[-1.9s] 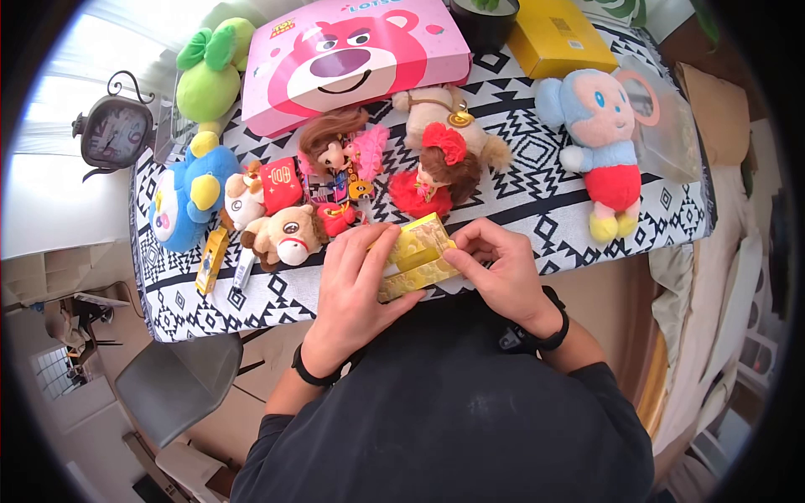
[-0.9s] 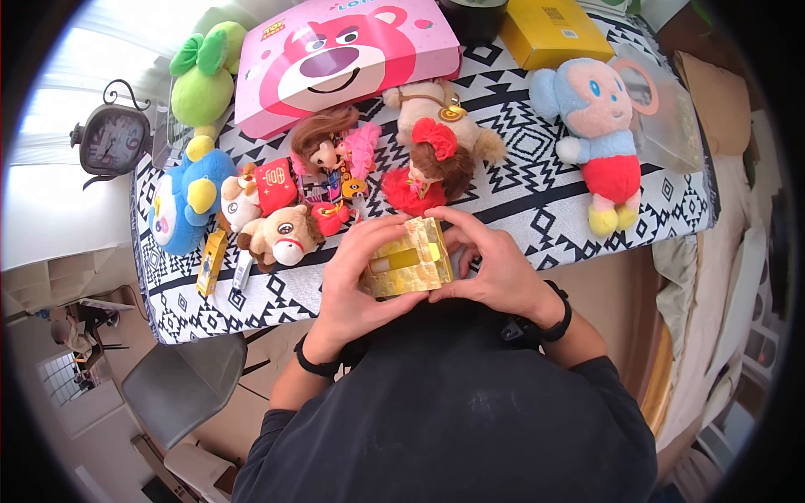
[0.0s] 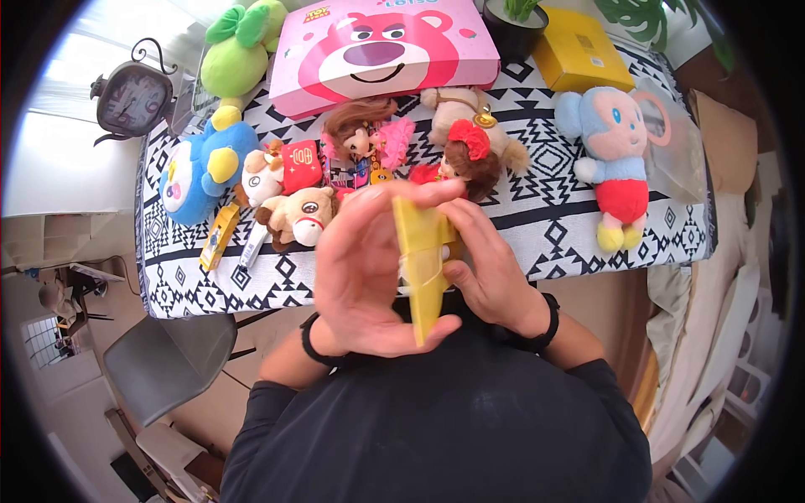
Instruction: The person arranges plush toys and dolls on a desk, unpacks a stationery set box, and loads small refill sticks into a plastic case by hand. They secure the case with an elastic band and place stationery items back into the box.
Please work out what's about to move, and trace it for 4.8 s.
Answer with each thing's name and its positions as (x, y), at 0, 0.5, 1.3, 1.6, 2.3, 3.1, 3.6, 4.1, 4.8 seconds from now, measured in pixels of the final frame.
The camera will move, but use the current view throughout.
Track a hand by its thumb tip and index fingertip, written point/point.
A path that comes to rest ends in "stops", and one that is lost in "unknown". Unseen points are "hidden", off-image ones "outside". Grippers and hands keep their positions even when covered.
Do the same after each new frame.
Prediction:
small gold perfume box: (425, 258) (465, 269) (460, 264) (452, 262) (439, 244) (410, 253) (156, 246) (172, 232) (164, 242)
yellow vial with white cap: hidden hidden hidden (482, 243) (526, 215) (537, 186) stops
left hand: (455, 330)/(384, 183) (515, 333)/(511, 190) (499, 337)/(461, 182) (492, 337)/(441, 176) (441, 305)/(423, 193) (407, 290)/(407, 216) (165, 236)/(141, 252) (175, 215)/(157, 209) (301, 118)/(275, 85)
right hand: (434, 268)/(439, 198) (498, 242)/(480, 199) (480, 249)/(478, 198) (492, 236)/(483, 196) (533, 226)/(539, 206) (545, 211)/(557, 191) (532, 207)/(542, 186) (520, 215)/(530, 194) (486, 89)/(509, 64)

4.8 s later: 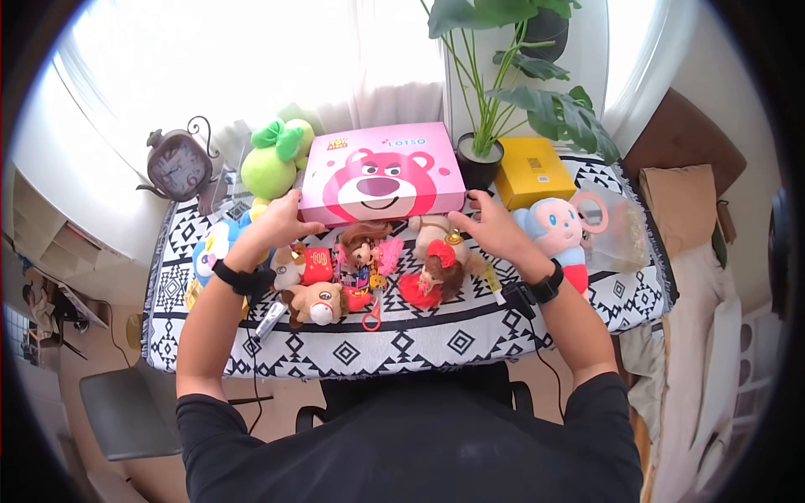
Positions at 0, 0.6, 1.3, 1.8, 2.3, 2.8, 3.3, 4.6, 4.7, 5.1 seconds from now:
left hand: (323, 228)/(304, 197) (300, 174)/(289, 150) (311, 95)/(277, 52) (317, 131)/(323, 95) (300, 225)/(308, 198) (311, 241)/(318, 212) (314, 245)/(319, 210) (379, 198)/(381, 174) (378, 197)/(376, 179) (380, 198)/(379, 171)
right hand: (455, 215)/(474, 193) (441, 155)/(467, 121) (419, 191)/(413, 163) (427, 216)/(420, 195) (458, 242)/(449, 211) (482, 270)/(477, 237) (488, 283)/(489, 261) (466, 328)/(474, 303) (473, 315)/(479, 290) (436, 206)/(421, 188)

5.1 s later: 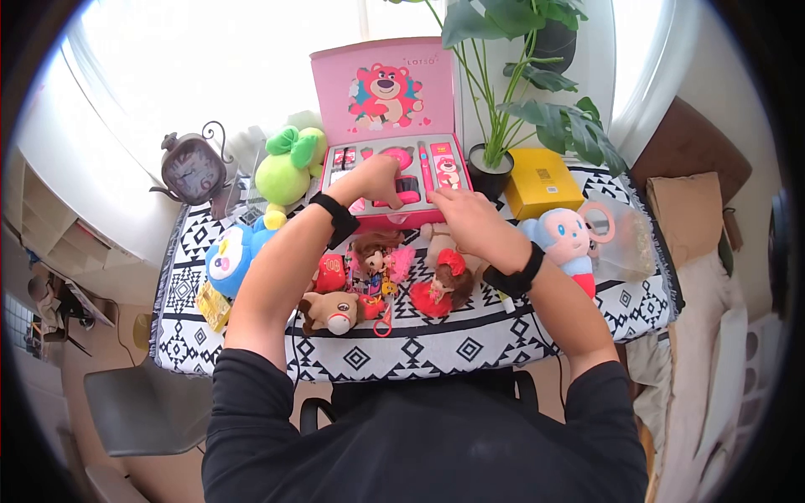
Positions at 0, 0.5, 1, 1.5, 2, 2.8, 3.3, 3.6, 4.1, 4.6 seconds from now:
pink pencil sharpener: (401, 190) (394, 170) (480, 209) (503, 240) (500, 232) stops
pink Lotso pencil sleeve: (445, 166) (445, 166) (445, 166) (445, 166) (445, 166) (458, 185) (461, 168) (455, 166) (451, 175) (460, 262)
left hand: (393, 207)/(391, 181) (397, 183)/(389, 159) (472, 228)/(485, 187) (485, 235)/(518, 222) (439, 180)/(435, 148) (453, 197)/(462, 174) (456, 172)/(464, 166) (439, 176)/(450, 170) (443, 170)/(448, 167) (438, 276)/(451, 240)
right hand: (448, 216)/(433, 198) (454, 231)/(437, 205) (504, 308)/(503, 292) (519, 312)/(522, 302) (519, 313)/(523, 302) (521, 313)/(525, 302) (519, 313)/(524, 302) (518, 313)/(523, 301) (518, 312)/(521, 302) (510, 325)/(514, 308)

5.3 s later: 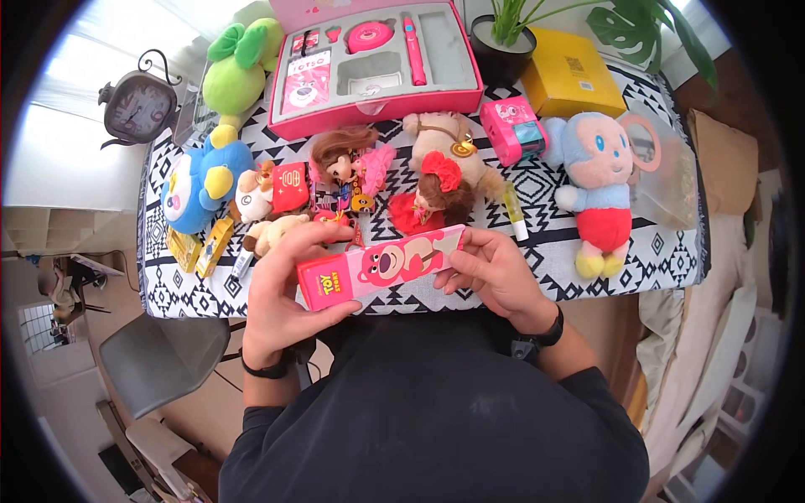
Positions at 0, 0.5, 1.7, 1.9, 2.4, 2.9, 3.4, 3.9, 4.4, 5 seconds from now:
pink Lotso pencil sleeve: (381, 267) (364, 265) (412, 241) (408, 241) (400, 235) (404, 254) (354, 281) (303, 270) (294, 268) (334, 262)
bunch of pink pencils: hidden (455, 255) (512, 221) (536, 213) (596, 196) (537, 216) (530, 222) stops
tan horse plush with white muzzle: (274, 234) (274, 234) (274, 234) (274, 234) (274, 234) (274, 234) (274, 234) (252, 235) stops
left hand: (364, 311)/(345, 233) (370, 318)/(336, 233) (388, 265)/(382, 228) (385, 267)/(375, 228) (380, 265)/(363, 226) (381, 276)/(372, 237) (329, 299)/(329, 263) (285, 295)/(275, 262) (291, 299)/(275, 265) (326, 298)/(310, 257)
right hand: (452, 253)/(437, 250) (450, 252)/(433, 249) (528, 216)/(529, 203) (581, 199)/(578, 190) (633, 218)/(640, 212) (552, 261)/(553, 247) (533, 272)/(552, 236) (448, 290)/(452, 269) (421, 290)/(413, 270) (415, 290)/(410, 270)

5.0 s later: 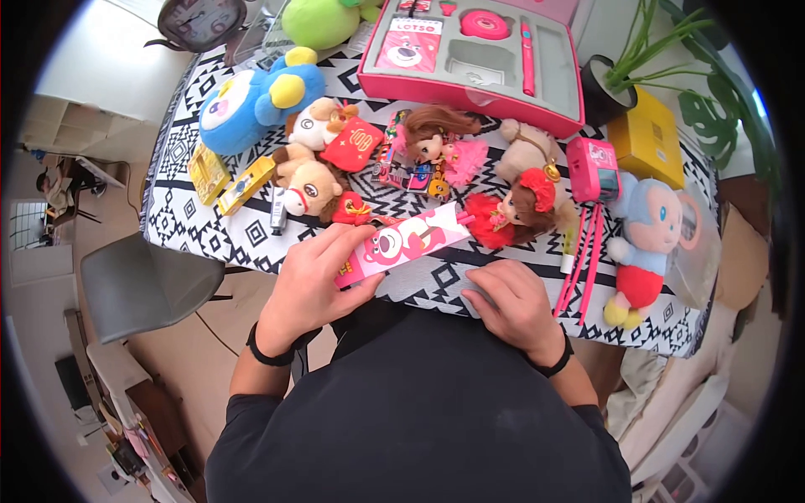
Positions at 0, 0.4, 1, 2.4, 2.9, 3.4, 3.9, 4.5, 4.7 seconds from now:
pink Lotso pencil sleeve: (400, 244) (437, 227) (458, 208) (426, 239) (447, 215) (461, 201) (455, 206) stops
left hand: (374, 279)/(373, 231) (429, 260)/(412, 219) (454, 245)/(435, 200) (407, 279)/(392, 240) (428, 249)/(417, 208) (456, 242)/(436, 203) (399, 95)/(387, 59) (515, 90)/(524, 43) (518, 92)/(525, 42)
right hand: (468, 294)/(473, 274) (484, 268)/(490, 222) (486, 274)/(503, 228) (482, 276)/(494, 238) (483, 276)/(496, 238) (484, 274)/(499, 241) (487, 277)/(500, 257) (479, 282)/(492, 269) (481, 281)/(494, 269)

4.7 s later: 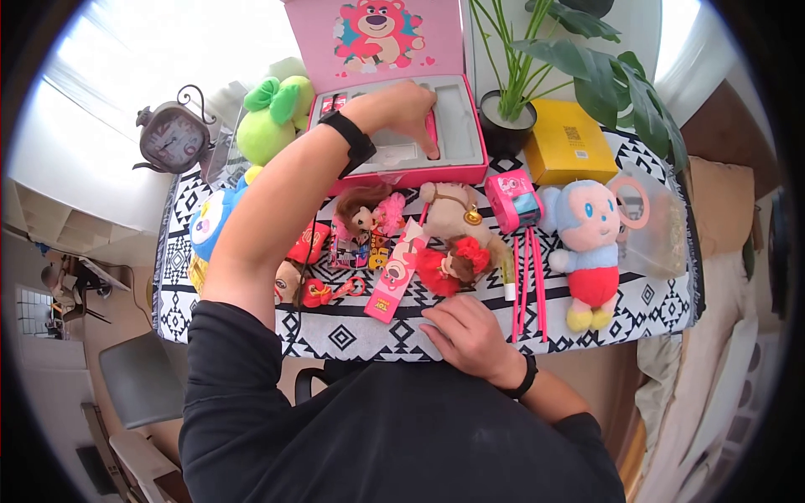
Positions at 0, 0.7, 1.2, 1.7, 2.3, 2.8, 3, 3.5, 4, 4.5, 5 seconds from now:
pink electric eraser pen: (431, 128) (431, 128) (431, 128) (431, 128) (449, 106) (494, 177) (484, 199) (474, 206) (442, 182) (442, 182) hidden
left hand: (427, 158)/(428, 108) (430, 150)/(436, 96) (438, 139)/(437, 87) (444, 67)/(430, 85) (451, 104)/(454, 98) (489, 193)/(493, 178) (481, 199)/(485, 188) (436, 176)/(450, 161) (376, 115)/(409, 99) (371, 118)/(409, 97) (369, 118)/(409, 95)
right hand: (425, 327)/(429, 314) (428, 327)/(431, 315) (427, 234)/(440, 188) (400, 207)/(445, 164) (443, 264)/(465, 230) (493, 358)/(505, 345) (484, 354)/(496, 342) (477, 346)/(491, 332) (449, 231)/(457, 193) (446, 197)/(448, 184) (411, 207)/(416, 153)

